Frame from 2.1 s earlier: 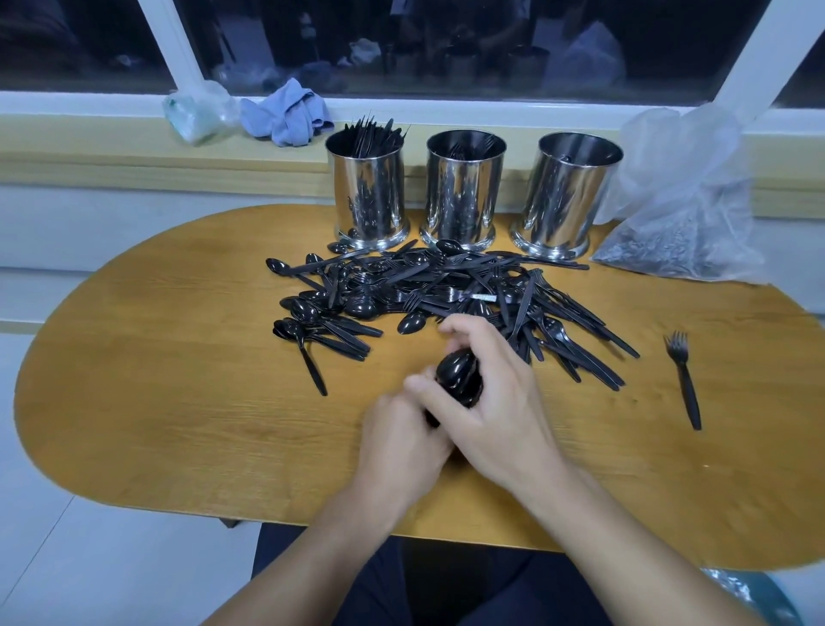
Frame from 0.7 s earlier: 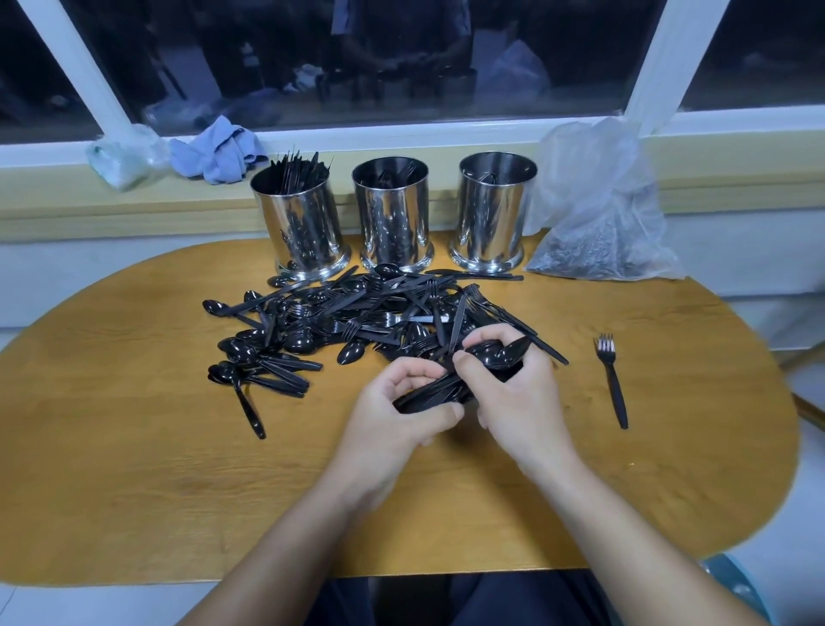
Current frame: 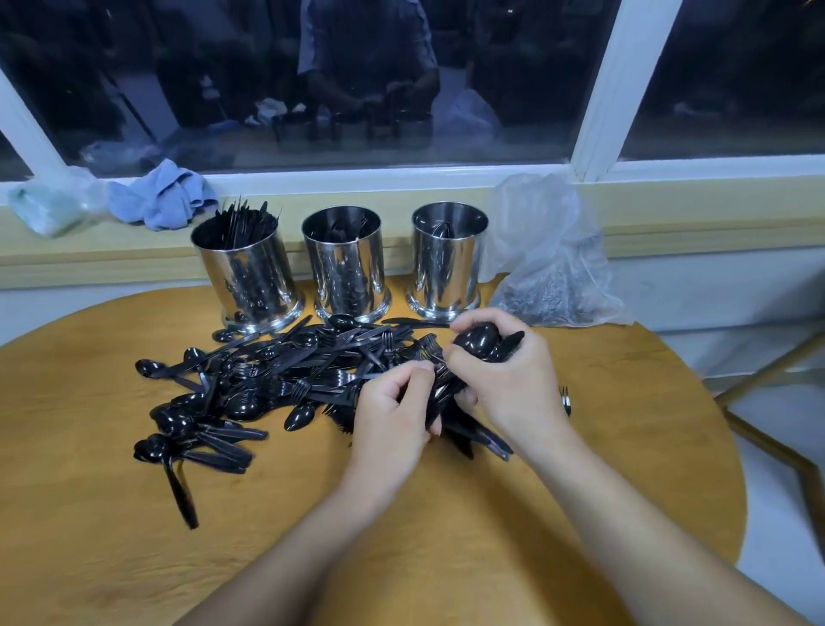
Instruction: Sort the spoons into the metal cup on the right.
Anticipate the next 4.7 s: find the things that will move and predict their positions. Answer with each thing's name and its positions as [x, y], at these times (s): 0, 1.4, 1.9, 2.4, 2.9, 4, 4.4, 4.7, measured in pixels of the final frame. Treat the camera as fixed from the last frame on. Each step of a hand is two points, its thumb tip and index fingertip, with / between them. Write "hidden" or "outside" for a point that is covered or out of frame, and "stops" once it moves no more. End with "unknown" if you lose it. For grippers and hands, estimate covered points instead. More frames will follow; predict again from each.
bunch of black plastic spoons: [467, 360] [446, 223] hidden hidden hidden hidden hidden hidden
bunch of black plastic spoons: [193, 440] [193, 440] [193, 440] [193, 440] [205, 422] [184, 510] [326, 469] [339, 486]
left hand: [423, 369]/[444, 397] [456, 260]/[411, 223] [386, 368]/[390, 360] [170, 490]/[148, 493] [215, 407]/[153, 433] [195, 497]/[182, 520] [297, 507]/[316, 461] [321, 524]/[318, 489]
right hand: [452, 352]/[459, 336] [437, 205]/[464, 200] [405, 338]/[411, 355] [298, 473]/[298, 505] [303, 486]/[298, 505] [255, 513]/[257, 509] [271, 477]/[271, 464] [334, 436]/[320, 451]

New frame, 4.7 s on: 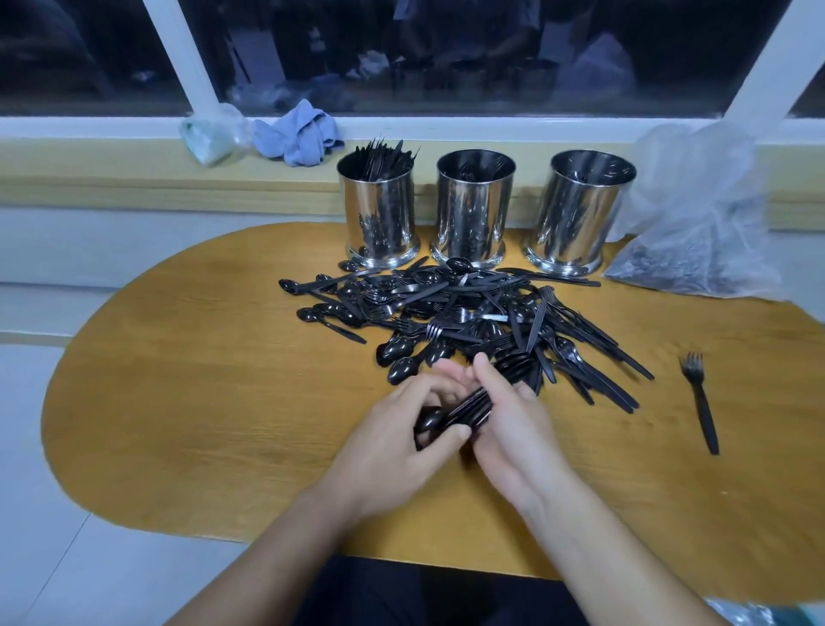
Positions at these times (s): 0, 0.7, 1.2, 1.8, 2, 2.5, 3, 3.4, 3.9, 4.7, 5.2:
bunch of black plastic spoons: [472, 405] [487, 411] [514, 409] [512, 412] [505, 411] [508, 405] [479, 416] [500, 410] [502, 412] [485, 408] [465, 407]
few nested black spoons: [400, 348] [401, 345] [401, 344] [415, 364] [398, 368] [403, 385] [447, 390] hidden hidden hidden hidden
pair of black spoons: hidden hidden hidden hidden hidden hidden hidden [386, 358] [368, 371] [440, 399] [429, 378]
left hand: [462, 431]/[460, 401] [449, 365]/[452, 358] [416, 355]/[396, 330] [416, 383]/[403, 366] [390, 386]/[390, 365] [369, 395]/[382, 387] [421, 408]/[430, 377] [399, 369]/[390, 340] [362, 382]/[365, 372] [424, 404]/[426, 361] [408, 362]/[421, 342]
right hand: [476, 358]/[458, 371] [435, 404]/[450, 423] [481, 377]/[488, 411] [472, 393]/[485, 417] [462, 394]/[492, 415] [465, 387]/[505, 411] [435, 423]/[448, 441] [455, 397]/[452, 413] [457, 395]/[457, 418] [438, 412]/[427, 422] [429, 401]/[425, 411]

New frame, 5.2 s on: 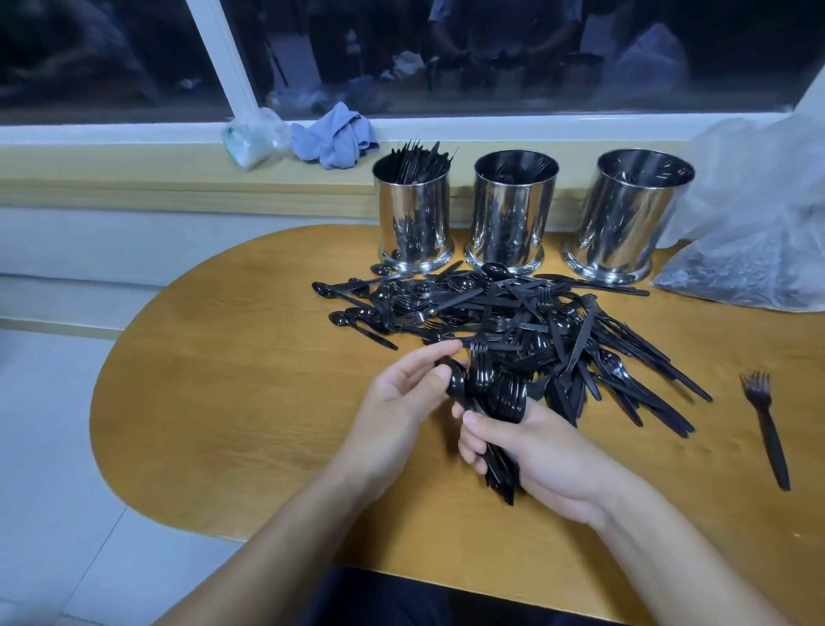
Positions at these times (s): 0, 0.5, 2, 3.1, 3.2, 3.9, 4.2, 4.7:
bunch of black plastic spoons: [501, 423] [512, 405] [503, 407] [503, 412] [500, 409] [523, 415] [531, 421] [534, 429]
black plastic spoon: hidden hidden [380, 317] [353, 309] [373, 318] [502, 420] hidden hidden
left hand: [442, 373]/[456, 352] [381, 321]/[383, 317] [390, 355]/[393, 361] [347, 355]/[357, 336] [356, 365]/[372, 350] [469, 456]/[494, 450] [397, 382]/[411, 362] [415, 380]/[419, 371]
right hand: [464, 415]/[459, 425] [470, 376]/[500, 417] [457, 390]/[461, 415] [457, 389]/[464, 420] [455, 386]/[470, 422] [468, 395]/[488, 417] [492, 383]/[495, 397] [494, 392]/[522, 431]

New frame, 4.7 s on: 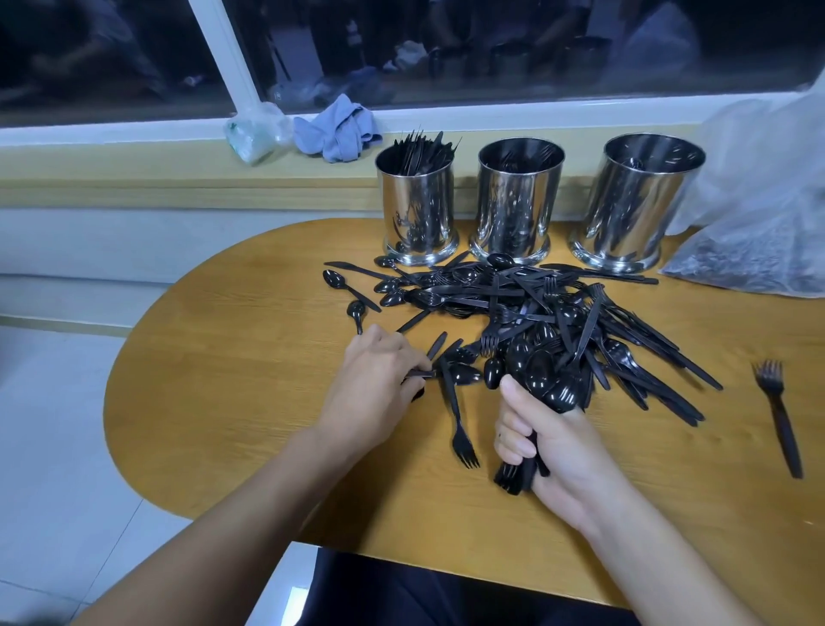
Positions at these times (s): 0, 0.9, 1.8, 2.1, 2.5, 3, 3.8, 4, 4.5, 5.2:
bunch of black plastic spoons: [541, 419] [536, 418] [549, 416] [540, 410] [522, 407] [532, 413] [501, 414] [474, 415] [494, 409] [500, 402]
black plastic spoon: [440, 373] [517, 427] hidden hidden hidden hidden hidden hidden hidden hidden
black plastic spoon: [429, 368] [429, 368] [435, 351] [474, 354] [510, 396] hidden hidden hidden hidden hidden
black plastic spoon: [407, 324] [407, 324] [407, 324] [407, 324] [407, 324] [407, 324] [408, 396] [429, 377] [464, 377] [474, 362]
black plastic spoon: [358, 320] [358, 320] [358, 320] [358, 320] [358, 320] [358, 320] [358, 320] [358, 320] [359, 326] [338, 299]
left hand: [421, 372]/[425, 363] [409, 349]/[431, 334] [422, 343]/[415, 345] [468, 373]/[471, 367] [499, 420]/[504, 411] [393, 329]/[382, 322] [418, 402]/[422, 388] [432, 377]/[425, 372] [368, 313]/[342, 326] [341, 302]/[334, 314]
right hand: [500, 383]/[529, 421] [504, 375]/[490, 387] [506, 383]/[504, 381] [495, 385]/[491, 378] [488, 371]/[495, 390] [501, 369]/[516, 397] [461, 382]/[450, 391] [427, 411]/[434, 417] [456, 385]/[467, 415] [466, 382]/[479, 407]

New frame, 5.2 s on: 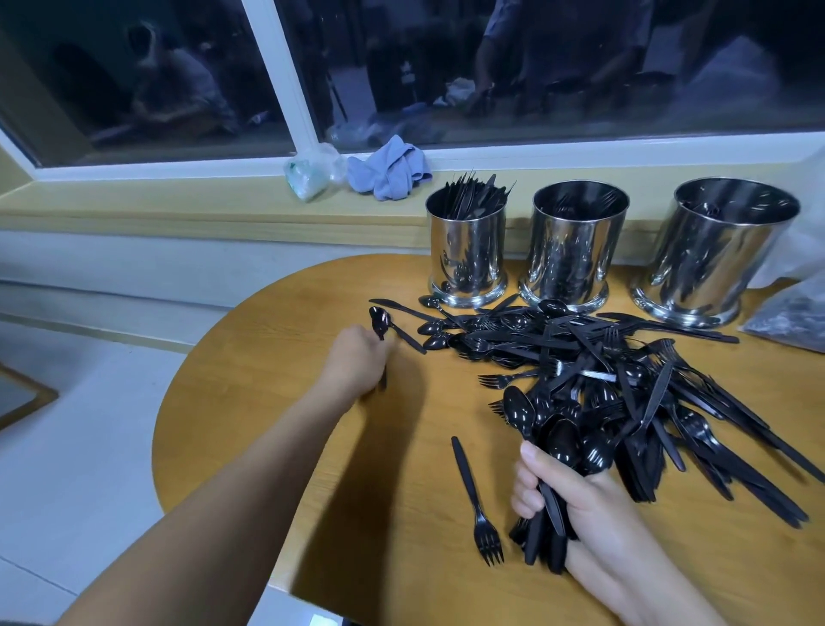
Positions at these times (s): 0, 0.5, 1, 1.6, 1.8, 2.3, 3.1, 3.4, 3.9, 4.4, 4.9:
bunch of black plastic spoons: [556, 480] [559, 479] [559, 482] [577, 470] [615, 486] [670, 497] [680, 507] [696, 514] outside outside [715, 185]
black plastic spoon: [382, 342] [395, 334] [402, 318] [536, 432] [595, 476] hidden hidden hidden hidden hidden hidden
black plastic spoon: [396, 329] [399, 329] [403, 316] [543, 426] [605, 472] hidden hidden hidden hidden hidden hidden
left hand: [384, 344]/[376, 357] [392, 320]/[389, 335] [403, 330]/[396, 339] [540, 448]/[527, 457] [578, 506]/[585, 532] [546, 429]/[572, 420] [725, 492]/[755, 479] [759, 505]/[767, 501] [698, 279]/[711, 268] [763, 231]/[681, 167] [749, 243]/[704, 185]
right hand: [517, 452]/[530, 483] [520, 454]/[532, 483] [520, 455]/[533, 478] [525, 454]/[532, 435] [554, 474]/[558, 446] [604, 478]/[622, 493] [625, 485]/[621, 480] [627, 491]/[629, 488] [801, 326]/outside [795, 89]/[817, 106] [684, 198]/[713, 187]

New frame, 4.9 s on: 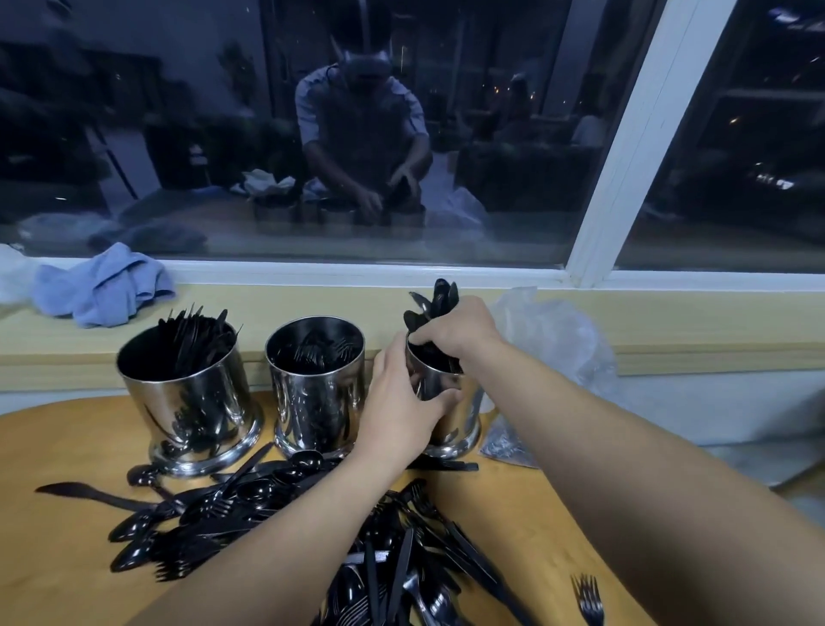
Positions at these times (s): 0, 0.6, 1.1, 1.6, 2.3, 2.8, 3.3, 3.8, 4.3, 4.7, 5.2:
bunch of black plastic spoons: [436, 325] [443, 341] stops
left hand: [460, 389]/[422, 332] [446, 393]/[431, 346] [322, 590]/[333, 577] outside outside outside outside outside outside outside outside
right hand: [411, 341]/[434, 327] [460, 332]/[482, 347] [419, 537]/[425, 536] [396, 574]/[400, 597] outside/[342, 622] outside outside outside outside outside outside

